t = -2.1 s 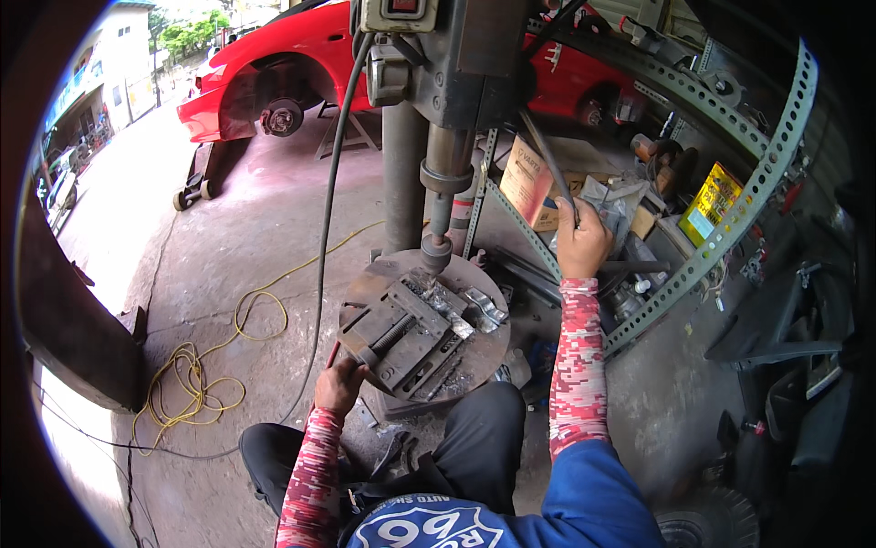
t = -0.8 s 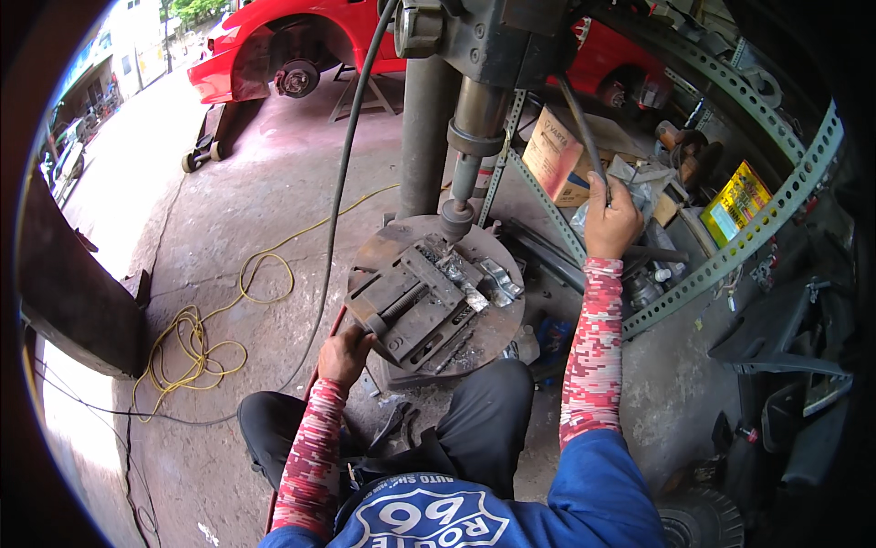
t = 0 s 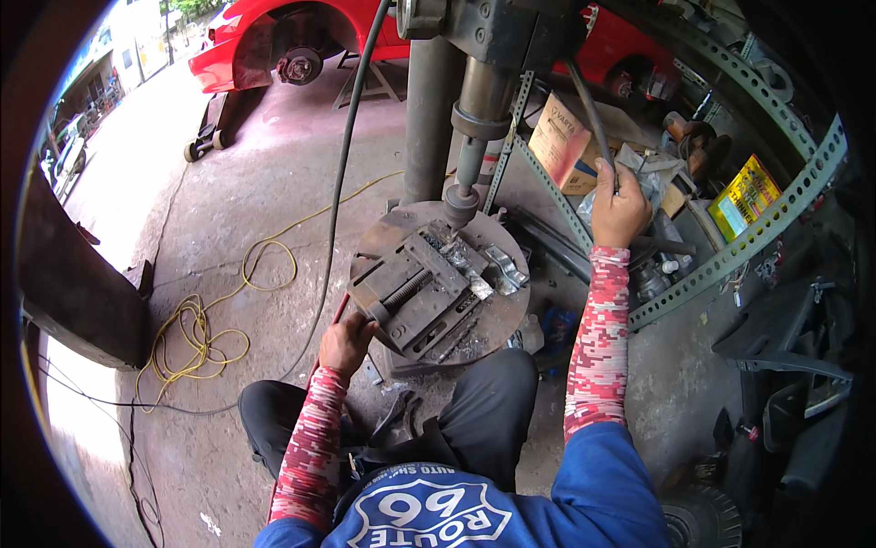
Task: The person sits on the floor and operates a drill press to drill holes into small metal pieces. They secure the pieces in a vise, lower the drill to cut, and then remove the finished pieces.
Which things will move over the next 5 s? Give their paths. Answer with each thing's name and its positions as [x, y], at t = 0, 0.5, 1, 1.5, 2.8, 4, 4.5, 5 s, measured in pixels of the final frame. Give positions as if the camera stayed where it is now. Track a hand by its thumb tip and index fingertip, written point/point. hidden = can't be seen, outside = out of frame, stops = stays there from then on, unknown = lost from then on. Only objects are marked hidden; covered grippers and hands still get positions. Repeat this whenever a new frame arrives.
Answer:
drill press feed lever: [591, 115] [592, 114] [592, 113] [591, 113] [590, 114] [670, 95] [663, 52] [685, 25]
left hand: [375, 326]/[364, 325] [376, 326]/[365, 324] [377, 326]/[364, 326] [376, 326]/[364, 327] [378, 327]/[366, 328] [379, 326]/[368, 328] [340, 328]/[332, 343] [330, 312]/[337, 319]
right hand: [602, 163]/[607, 162] [602, 162]/[606, 161] [601, 163]/[605, 162] [599, 162]/[606, 163] [596, 160]/[602, 161] [703, 149]/[719, 129] [691, 97]/[705, 73] outside

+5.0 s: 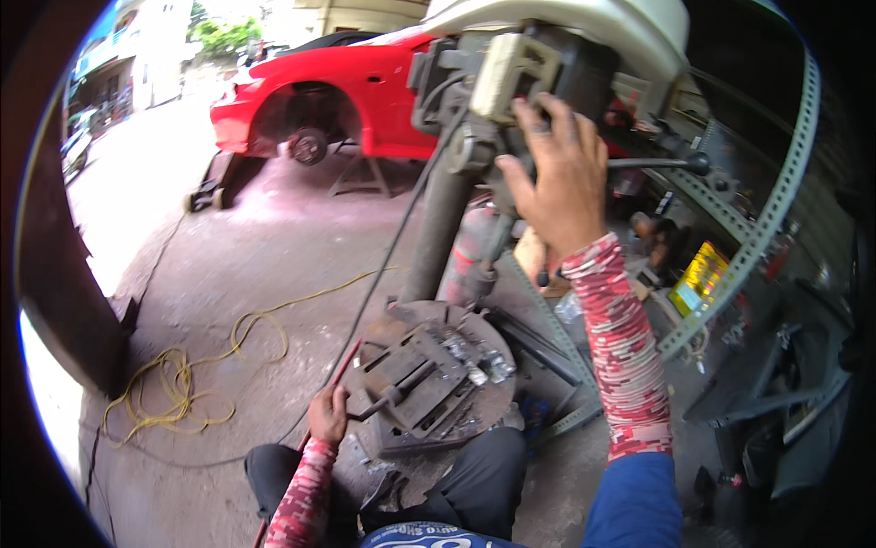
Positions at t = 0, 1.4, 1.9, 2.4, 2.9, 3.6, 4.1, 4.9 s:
shiny flat metal bracket: [467, 360] [467, 360] [464, 360] [471, 366] [447, 390] [332, 448] hidden hidden
left hand: [342, 389]/[345, 396] [338, 360]/[320, 342] [348, 415]/[373, 430] [370, 440]/[391, 453] [412, 456]/[419, 462] [335, 449]/[332, 459] [335, 428]/[334, 429] [317, 428]/[326, 429]
right hand: [514, 161]/[525, 105] [491, 378]/[494, 382] [476, 372]/[479, 378] [487, 374]/[496, 373] [473, 413]/[473, 416] [471, 415]/[469, 416] [524, 396]/[524, 390] [513, 371]/[514, 367]

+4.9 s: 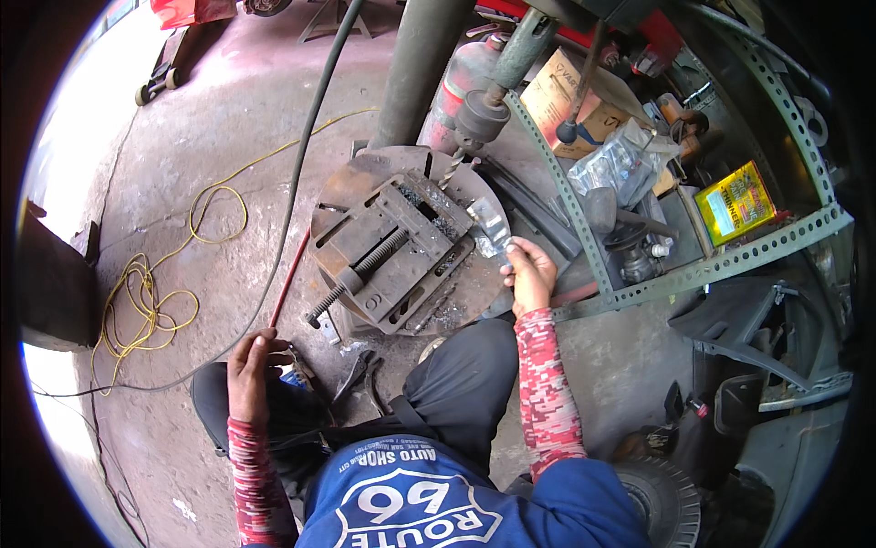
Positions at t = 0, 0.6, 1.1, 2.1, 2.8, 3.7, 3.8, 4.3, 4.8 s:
shiny flat metal bracket: [493, 227] [453, 233] [456, 234] [440, 221] stops
left hand: [260, 337]/[274, 333] [327, 328]/[336, 336] [270, 303]/[288, 331] [337, 339]/[344, 343] [288, 328]/[276, 334] [306, 323]/[308, 315] [302, 318]/[294, 304] [310, 308]/[329, 325] [304, 302]/[300, 306]
right hand: [511, 246]/[511, 240] [471, 244]/[473, 245] [474, 245]/[477, 245] [459, 237]/[460, 239] stops

